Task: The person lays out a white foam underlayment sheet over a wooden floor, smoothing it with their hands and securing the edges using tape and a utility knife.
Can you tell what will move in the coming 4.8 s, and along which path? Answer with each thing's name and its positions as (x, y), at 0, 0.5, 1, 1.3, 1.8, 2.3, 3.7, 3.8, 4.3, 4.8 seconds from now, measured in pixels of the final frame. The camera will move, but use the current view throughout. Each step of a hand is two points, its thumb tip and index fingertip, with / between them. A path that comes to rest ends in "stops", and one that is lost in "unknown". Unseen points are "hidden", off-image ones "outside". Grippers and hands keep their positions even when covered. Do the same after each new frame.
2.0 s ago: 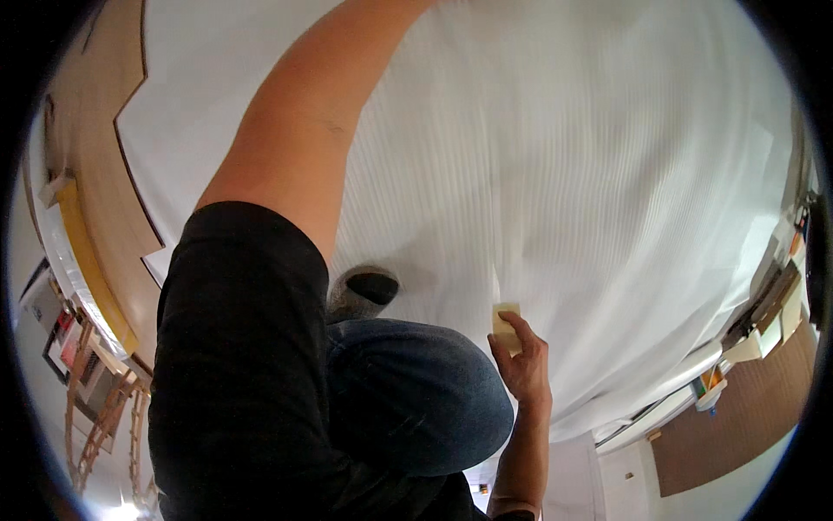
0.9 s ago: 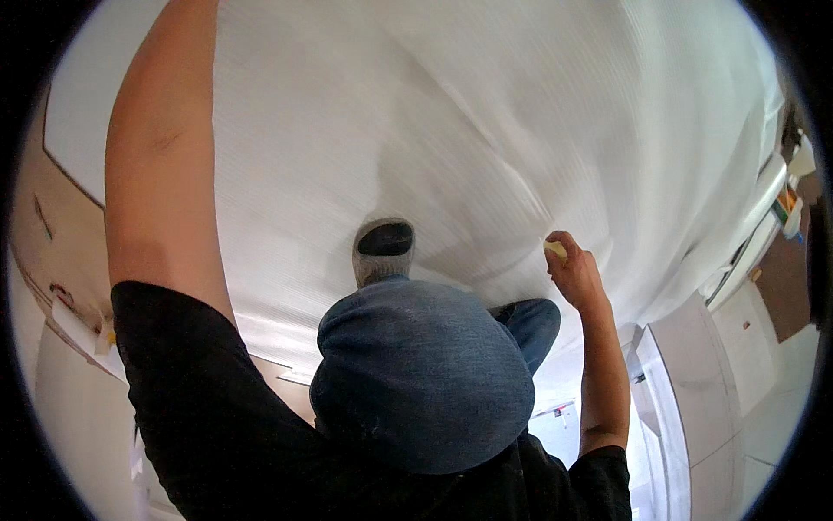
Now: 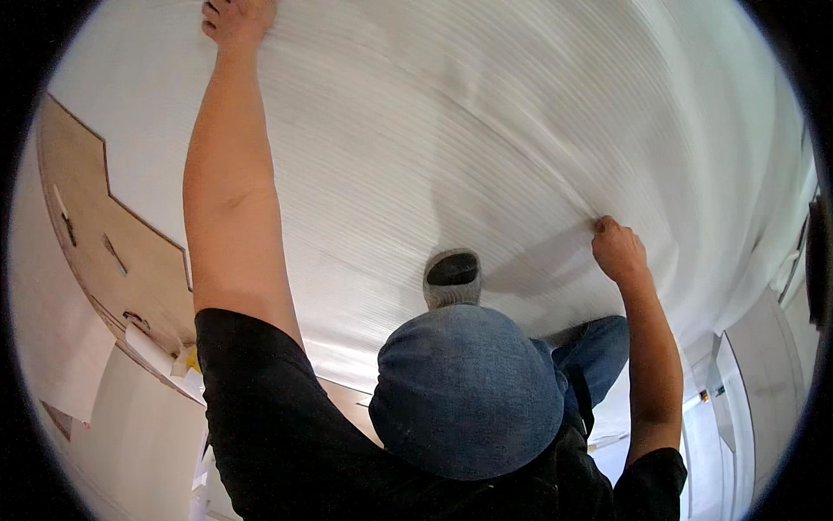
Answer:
roll of clear packing tape: hidden hidden hidden hidden (641, 251) (668, 341) (671, 316) stops
right hand: (602, 232)/(604, 230) (603, 223)/(606, 224) (607, 230)/(607, 227) (604, 229)/(604, 226) (610, 253)/(605, 238) (655, 346)/(662, 337) (656, 316)/(654, 309) (657, 314)/(655, 308) (650, 306)/(647, 303) (650, 305)/(647, 299)

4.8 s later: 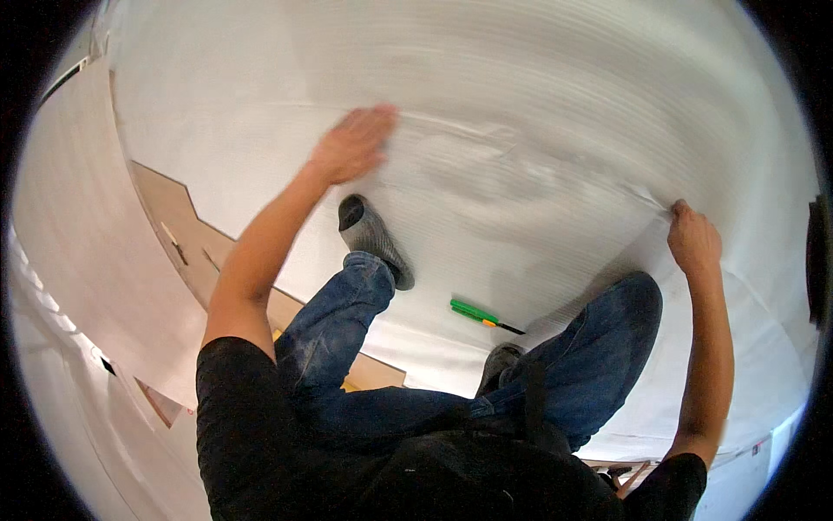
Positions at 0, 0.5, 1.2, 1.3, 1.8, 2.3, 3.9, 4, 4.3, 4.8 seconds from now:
roll of clear packing tape: (696, 221) (691, 221) (691, 221) (691, 221) (691, 221) (691, 221) (773, 295) (780, 305) (783, 307) (777, 288)
green utility knife: (482, 315) (482, 315) (473, 304) (466, 296) (630, 278) (666, 296) stops
left hand: (383, 153)/(392, 114) (310, 133)/(298, 102) (273, 349)/(266, 331) (263, 354)/(259, 334) (346, 318)/(335, 284) (668, 100)/(684, 70) (742, 209)/(761, 212) (743, 212)/(762, 214) unknown
right hand: (681, 220)/(679, 213) (560, 185)/(588, 156) (473, 291)/(470, 282) (475, 287)/(472, 277) (622, 244)/(622, 241) (729, 240)/(744, 241) (750, 315)/(747, 303) (761, 325)/(761, 311) (769, 321)/(771, 309) (764, 295)/(762, 285)

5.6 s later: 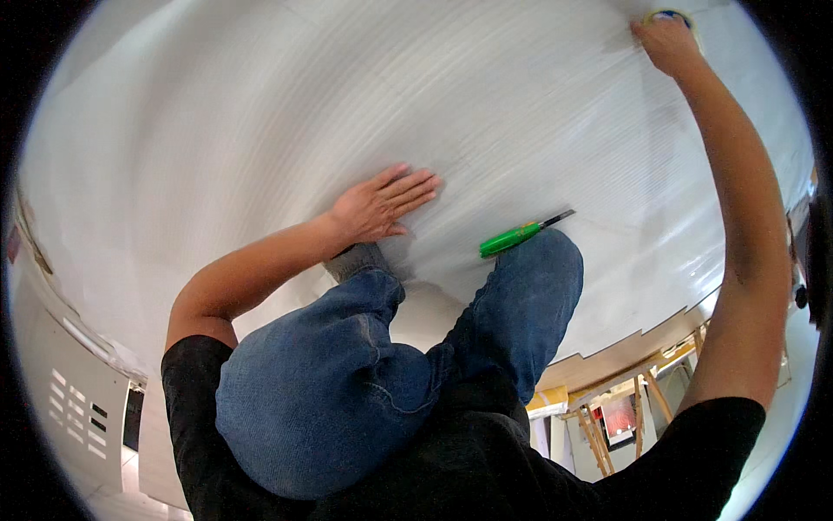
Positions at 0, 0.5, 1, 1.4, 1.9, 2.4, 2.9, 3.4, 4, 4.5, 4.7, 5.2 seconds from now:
roll of clear packing tape: (668, 23) (665, 33) (665, 33) (665, 33) (665, 33) (665, 33) (666, 31) (715, 28) hidden (719, 13) (708, 12) (705, 11)
green utility knife: (519, 234) (519, 234) (514, 245) (544, 248) (685, 188) (674, 158) stops
left hand: (406, 235)/(435, 192) (329, 237)/(314, 199) (315, 318)/(295, 302) (292, 397)/(272, 383) (546, 130)/(524, 86) outside outside (665, 3)/outside (663, 3)/outside (665, 2)/outside (664, 2)/outside (672, 42)/(687, 23)
right hand: (657, 40)/(643, 22) (437, 215)/(414, 185) (534, 205)/(526, 188) (527, 231)/(527, 222) (677, 179)/(675, 171) (661, 113)/(661, 100) (654, 29)/(637, 27) (724, 41)/(710, 26) (720, 18)/(712, 12) (703, 15)/(702, 14) (691, 16)/(694, 18) (690, 16)/(692, 20)

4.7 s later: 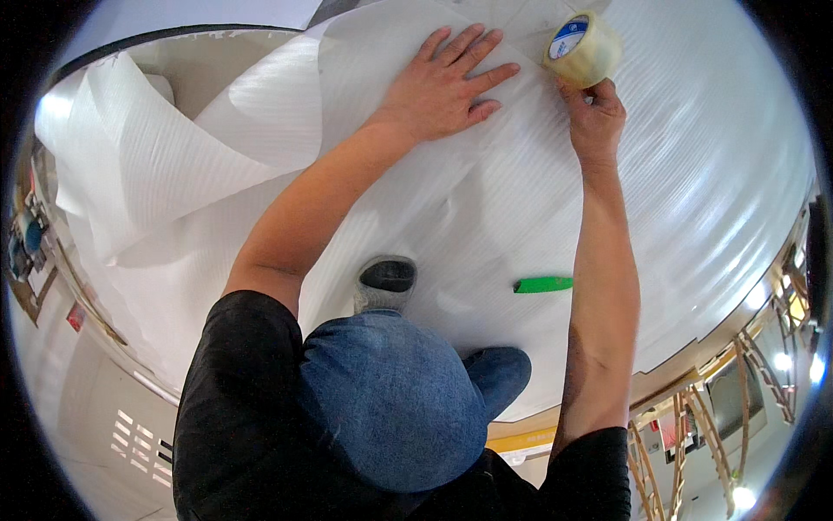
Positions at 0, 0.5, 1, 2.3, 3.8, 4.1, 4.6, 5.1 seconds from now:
roll of clear packing tape: (582, 51) (577, 53) (582, 47) (528, 142) (486, 213) (380, 231) outside outside
green utility knife: (547, 284) (547, 284) (547, 284) (599, 138) (560, 325) (528, 400) (501, 494) outside
left hand: (492, 102)/(516, 69) (514, 159)/(537, 111) (539, 61)/(555, 83) (547, 96)/(556, 98) (514, 187)/(544, 156) (428, 198)/(450, 179) outside outside
right hand: (556, 80)/(571, 71) (555, 79)/(568, 77) (570, 70)/(576, 61) (605, 148)/(600, 110) (555, 327)/(569, 318) (526, 400)/(535, 397) (494, 498)/(496, 486) outside

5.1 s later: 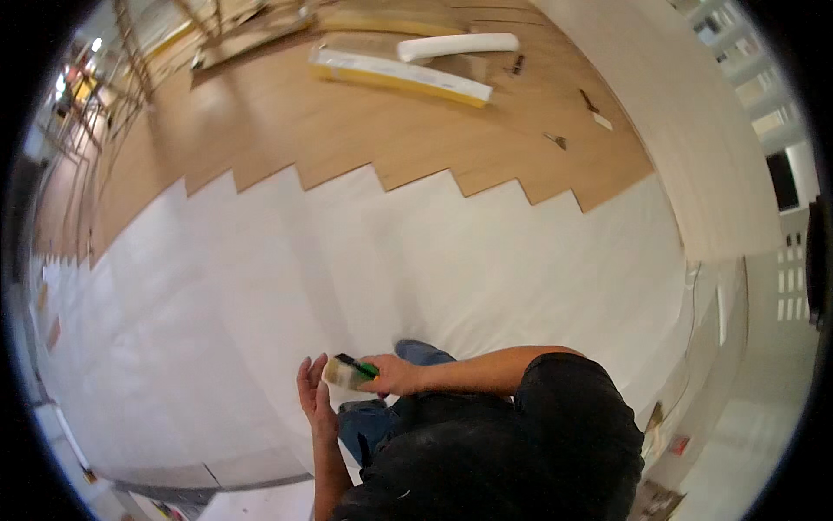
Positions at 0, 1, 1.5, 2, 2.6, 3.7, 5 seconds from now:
roll of clear packing tape: (344, 373) (521, 280) (559, 211) (602, 171) (584, 133) stops
green utility knife: (363, 369) (556, 239) (592, 163) (622, 121) (627, 113) (601, 42) (549, 45)
left hand: (319, 383)/(305, 362) (425, 94)/(425, 92) (407, 148)/(404, 156) (493, 14)/(490, 15) (529, 86)/(522, 89) (575, 10)/(573, 12) (519, 10)/(514, 10)
right hand: (358, 385)/(357, 374) (549, 244)/(549, 246) (588, 167)/(589, 169) (614, 119)/(617, 122) (622, 113)/(624, 117) (599, 44)/(599, 47) (547, 39)/(549, 45)

